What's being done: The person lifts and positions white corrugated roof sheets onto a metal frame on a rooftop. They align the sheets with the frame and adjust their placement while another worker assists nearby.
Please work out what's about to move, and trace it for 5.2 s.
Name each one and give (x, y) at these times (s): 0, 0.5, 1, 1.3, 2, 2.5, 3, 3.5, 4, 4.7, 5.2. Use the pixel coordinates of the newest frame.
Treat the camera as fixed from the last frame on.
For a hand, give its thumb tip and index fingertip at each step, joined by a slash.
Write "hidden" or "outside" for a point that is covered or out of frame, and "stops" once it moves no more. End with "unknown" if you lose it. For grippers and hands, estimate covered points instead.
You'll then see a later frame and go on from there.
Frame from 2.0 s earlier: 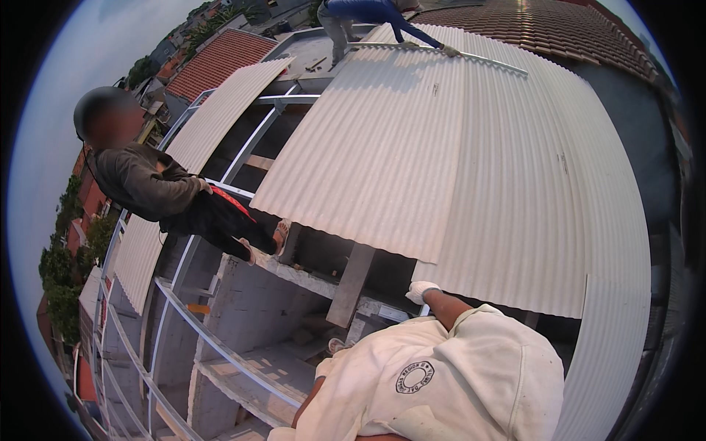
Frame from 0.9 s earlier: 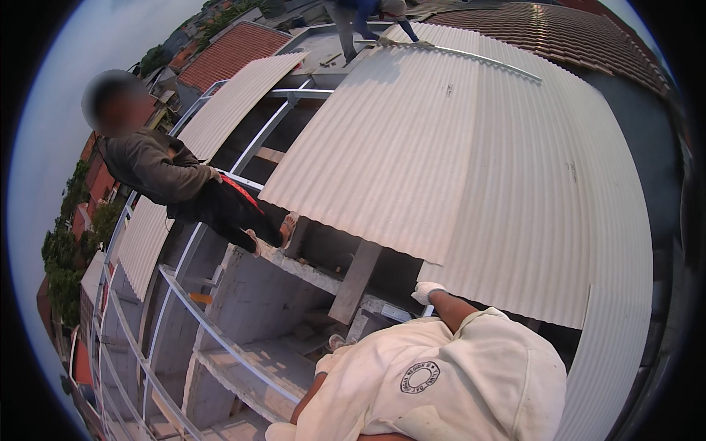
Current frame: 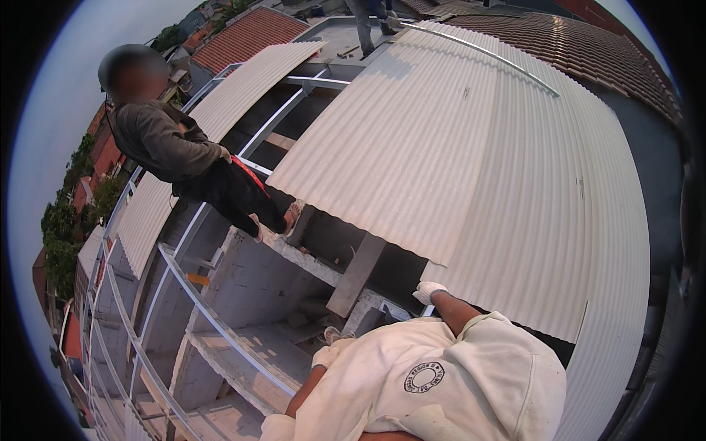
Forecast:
left hand: (337, 349)/(334, 352) (336, 349)/(334, 351) (328, 363)/(329, 365) (312, 379)/(311, 381) (278, 374)/(267, 382) (274, 373)/(267, 385) stops
right hand: (413, 295)/(419, 294) (415, 295)/(421, 294) (421, 290)/(427, 286) (428, 284)/(434, 277) (456, 311)/(458, 295) (441, 290)/(461, 295) (442, 290)/(458, 297) (441, 290)/(456, 296) (441, 287)/(453, 292) (439, 284)/(450, 289) (440, 290)/(453, 296)

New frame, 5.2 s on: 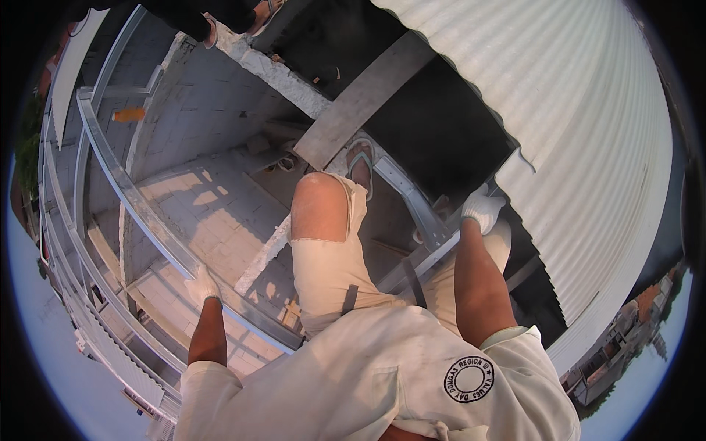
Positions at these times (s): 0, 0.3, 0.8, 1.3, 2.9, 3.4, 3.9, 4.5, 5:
left hand: (202, 263)/(194, 274) (203, 264)/(194, 275) (199, 249)/(195, 255) (198, 252)/(191, 259) (198, 208)/(194, 220) (199, 201)/(194, 214) (199, 210)/(196, 224) (196, 218)/(194, 231) (190, 227)/(189, 240)
right hand: (485, 184)/(496, 201) (485, 185)/(497, 201) (490, 170)/(504, 184) (481, 188)/(493, 184) (476, 184)/(480, 198) stops

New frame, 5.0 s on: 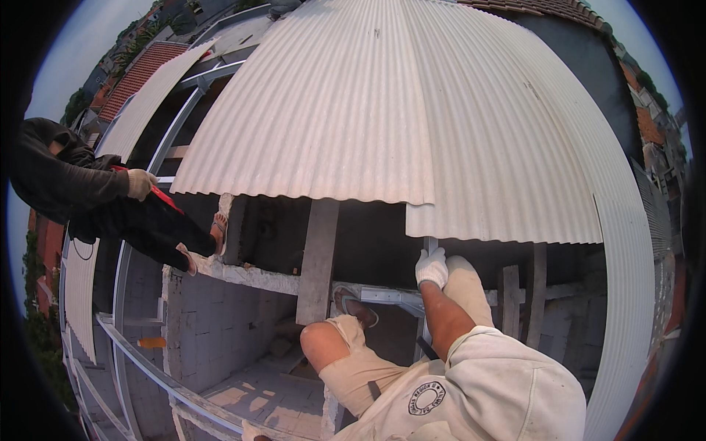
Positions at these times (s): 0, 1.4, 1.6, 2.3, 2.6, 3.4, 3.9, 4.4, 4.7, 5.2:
left hand: (246, 410)/(251, 422) (335, 439)/outside (336, 440)/outside (335, 440)/outside (334, 440)/outside outside outside outside outside (334, 305)/(319, 307)
right hand: (423, 250)/(435, 255) (419, 228)/(435, 233) (390, 235)/(408, 236) (358, 255)/(375, 251) (358, 253)/(375, 249) (428, 239)/(441, 241) (426, 247)/(441, 251) (426, 257)/(444, 257) (430, 260)/(450, 257) (425, 267)/(440, 268)

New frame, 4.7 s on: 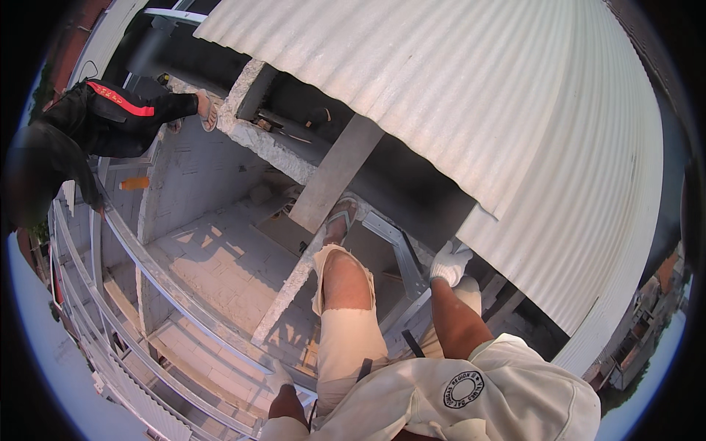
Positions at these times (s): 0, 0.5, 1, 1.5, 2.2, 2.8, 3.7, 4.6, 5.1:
left hand: (278, 362)/(267, 369) (338, 248)/(320, 233) (447, 236)/(445, 213) unknown
right hand: (450, 242)/(466, 251) (441, 247)/(452, 254) (429, 248)/(429, 253) (453, 286)/(456, 282) (381, 384)/(377, 390) (341, 373)/(325, 380) (379, 365)/(370, 371) (389, 402)/(380, 417) (409, 412)/(396, 417)

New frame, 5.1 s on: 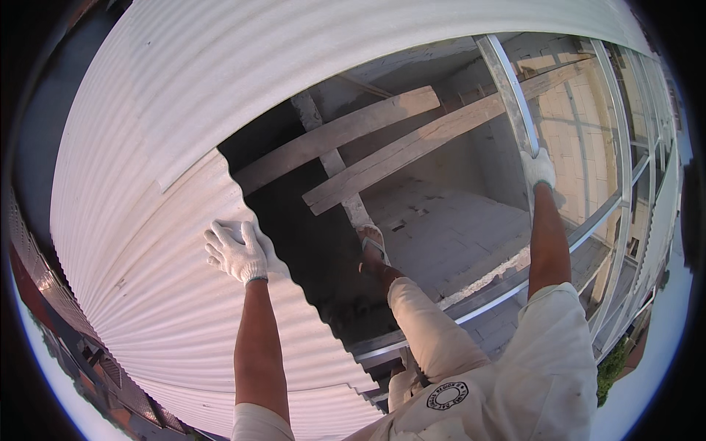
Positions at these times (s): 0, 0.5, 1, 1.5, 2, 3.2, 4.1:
left hand: (247, 224)/(217, 223) (249, 236)/(217, 230) (245, 239)/(214, 233) (252, 232)/(217, 224) (261, 235)/(218, 227) (448, 17)/outside (464, 41)/(462, 2)
right hand: (522, 154)/(536, 155) (522, 160)/(538, 159) (518, 164)/(533, 161) (507, 159)/(521, 159) (508, 159)/(521, 159) (509, 169)/(511, 160) (506, 163)/(507, 159)

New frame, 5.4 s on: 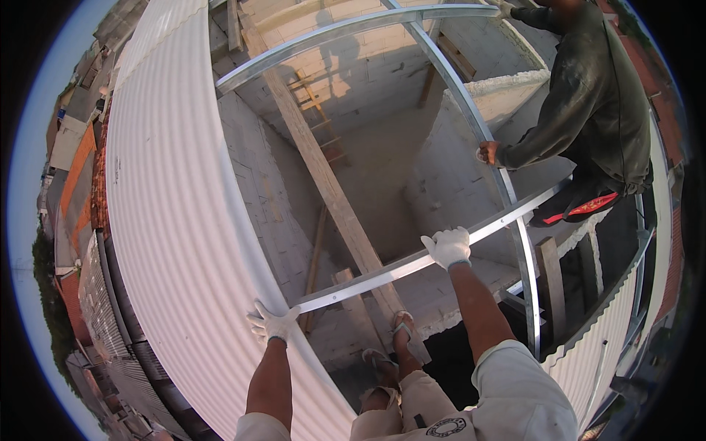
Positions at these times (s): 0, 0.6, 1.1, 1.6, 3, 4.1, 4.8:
left hand: (299, 311)/(255, 302) (299, 312)/(254, 302) (300, 312)/(255, 303) (302, 311)/(256, 301) (301, 310)/(255, 302) (299, 310)/(254, 301) (287, 303)/(246, 296)
right hand: (424, 239)/(437, 239) (424, 234)/(436, 241) (430, 229)/(437, 234) (411, 227)/(421, 206) (421, 229)/(426, 238) (420, 228)/(426, 237) (494, 257)/(517, 246)

